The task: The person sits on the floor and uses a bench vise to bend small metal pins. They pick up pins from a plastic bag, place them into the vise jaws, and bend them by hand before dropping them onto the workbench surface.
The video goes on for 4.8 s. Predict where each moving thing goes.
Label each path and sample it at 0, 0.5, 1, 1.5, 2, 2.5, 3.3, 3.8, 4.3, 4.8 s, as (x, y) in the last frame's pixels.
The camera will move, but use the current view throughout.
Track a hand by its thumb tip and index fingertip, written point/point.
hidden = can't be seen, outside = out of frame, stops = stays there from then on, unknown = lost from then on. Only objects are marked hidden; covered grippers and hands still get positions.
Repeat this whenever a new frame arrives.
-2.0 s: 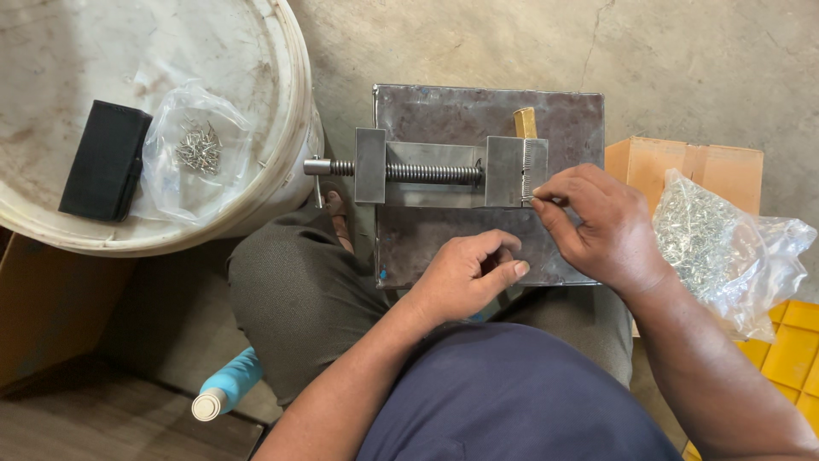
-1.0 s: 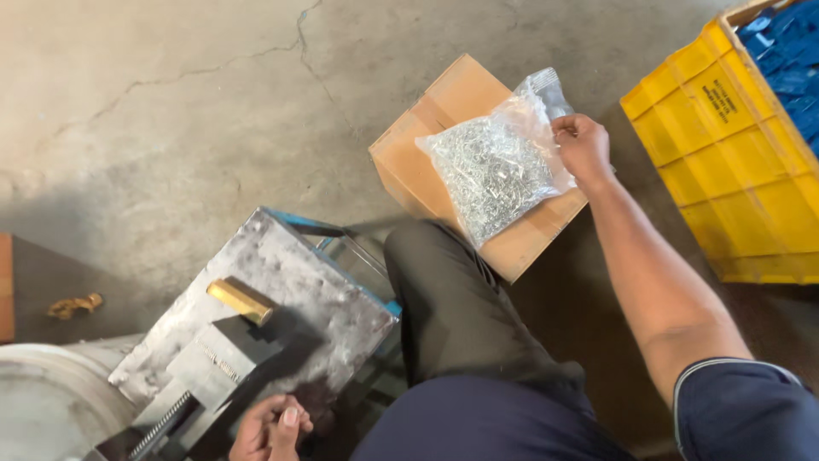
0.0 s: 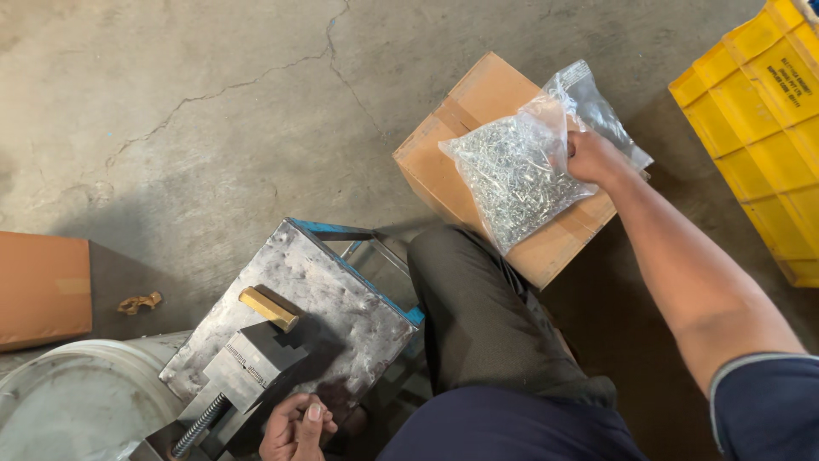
handful of metal pins: hidden hidden (590, 138) (531, 154) (403, 282) (300, 385) (307, 386) (310, 388) (318, 383) hidden
left hand: (313, 406)/(308, 399) (315, 405)/(312, 397) (304, 403)/(300, 394) (290, 417)/(307, 380) (273, 386)/(299, 362) (271, 375)/(291, 373) (276, 376)/(300, 370) (289, 374)/(308, 371) (303, 368)/(322, 360) (309, 375)/(323, 369)
right hand: (551, 158)/(563, 146) (574, 148)/(572, 142) (591, 142)/(593, 137) (537, 158)/(538, 157) (303, 412)/(296, 405) (463, 265)/(460, 260) (585, 184)/(587, 184) (467, 256)/(461, 254) (298, 379)/(298, 376) (300, 379)/(296, 372)

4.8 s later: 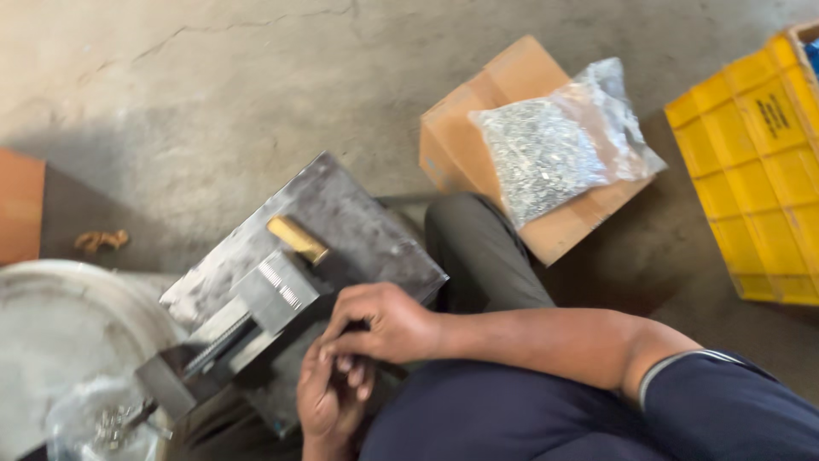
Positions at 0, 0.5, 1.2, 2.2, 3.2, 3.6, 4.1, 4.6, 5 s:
brown cardboard box: (535, 149) (535, 149) (535, 123) (332, 168) stops
large clear bag of pins: (563, 143) (563, 143) (556, 113) (321, 178) stops
handful of metal pins: hidden hidden hidden hidden (374, 325) (365, 323) (367, 322) (368, 312) (358, 315)
small metal pin: hidden (322, 348) (359, 344) (390, 290) (346, 287) (327, 282) (328, 281) hidden hidden
left hand: (321, 350)/(337, 344) (312, 352)/(327, 355) (350, 345)/(364, 349) (382, 300)/(391, 308) (357, 298)/(367, 302) (342, 296)/(361, 296) (342, 295)/(366, 292) (335, 295)/(360, 275) (326, 295)/(350, 278)
right hand: (333, 347)/(329, 339) (628, 155)/(691, 143) (601, 143)/(633, 136) (589, 143)/(606, 119) (352, 281)/(351, 275) (334, 277)/(327, 271) (335, 277)/(326, 273) (376, 314)/(356, 312) (372, 324)/(349, 324)

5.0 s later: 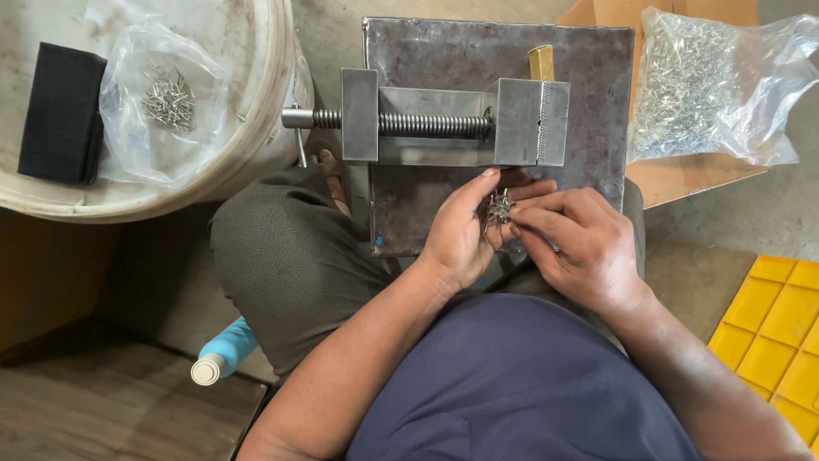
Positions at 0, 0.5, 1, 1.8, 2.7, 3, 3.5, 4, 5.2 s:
small metal pin: hidden (524, 210) (528, 204) (534, 195) (563, 163) (560, 164) hidden hidden hidden
left hand: (489, 166)/(527, 174) (494, 170)/(528, 176) (525, 183)/(535, 198) (517, 184)/(523, 200) (523, 184)/(537, 199) (517, 177)/(537, 197) (496, 167)/(530, 178) (498, 167)/(532, 178) (512, 164)/(541, 184)
right hand: (521, 228)/(518, 213) (536, 215)/(541, 201) (569, 208)/(570, 195) (546, 208)/(556, 175) (571, 169)/(576, 158) (566, 170)/(574, 153) (540, 225)/(539, 207) (531, 209)/(535, 187) (537, 212)/(536, 198)

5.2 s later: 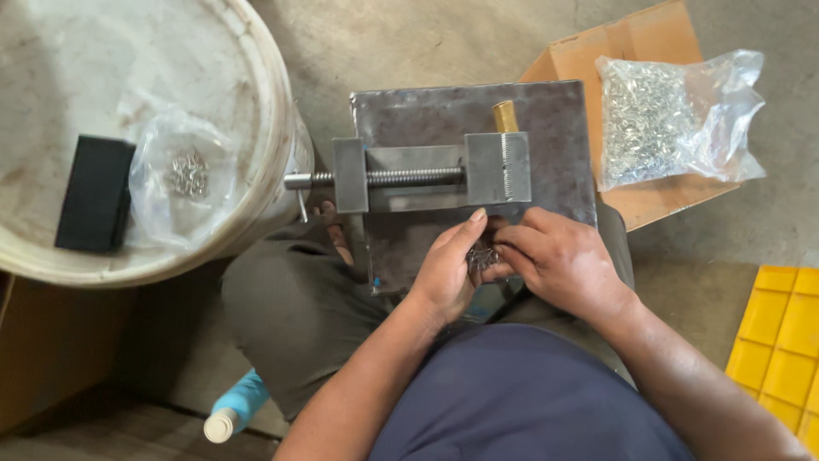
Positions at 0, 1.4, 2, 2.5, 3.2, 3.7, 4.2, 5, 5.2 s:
handful of metal pins: (481, 257) (591, 258) (534, 207) stops
left hand: (475, 212)/(504, 226) (701, 307)/(684, 284) (551, 259)/(542, 284) (506, 197)/(465, 180) (503, 183)/(453, 137) (503, 185)/(451, 135) (506, 179)/(450, 133) (498, 189)/(463, 169) (297, 138)/(251, 137)
right hand: (501, 251)/(498, 239) (619, 285)/(622, 277) (561, 276)/(565, 264) (538, 177)/(547, 165) (523, 176)/(522, 160) (522, 179)/(521, 159) (534, 193)/(538, 170) (560, 204)/(578, 164) (586, 203)/(609, 176)

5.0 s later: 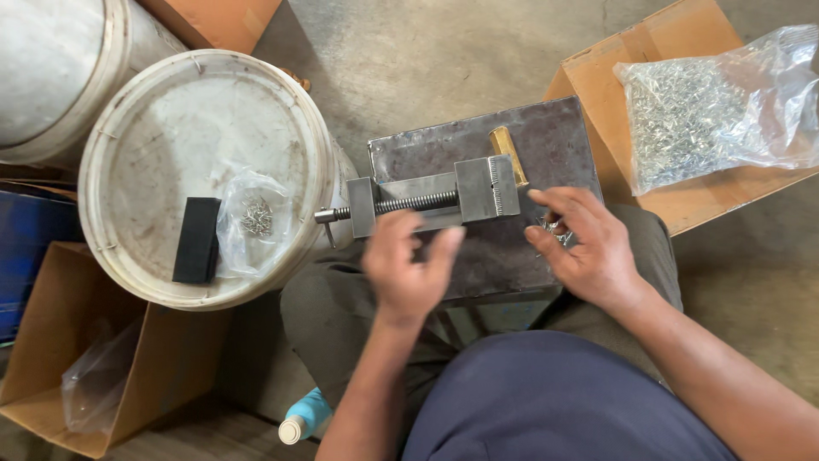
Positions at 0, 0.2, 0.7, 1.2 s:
left hand: (455, 233)/(421, 224) (298, 229)/(275, 233) (306, 191)/(320, 194) (326, 238)/(319, 199)
right hand: (528, 233)/(536, 196) (564, 226)/(576, 198) (564, 219)/(575, 197) (553, 210)/(561, 194)

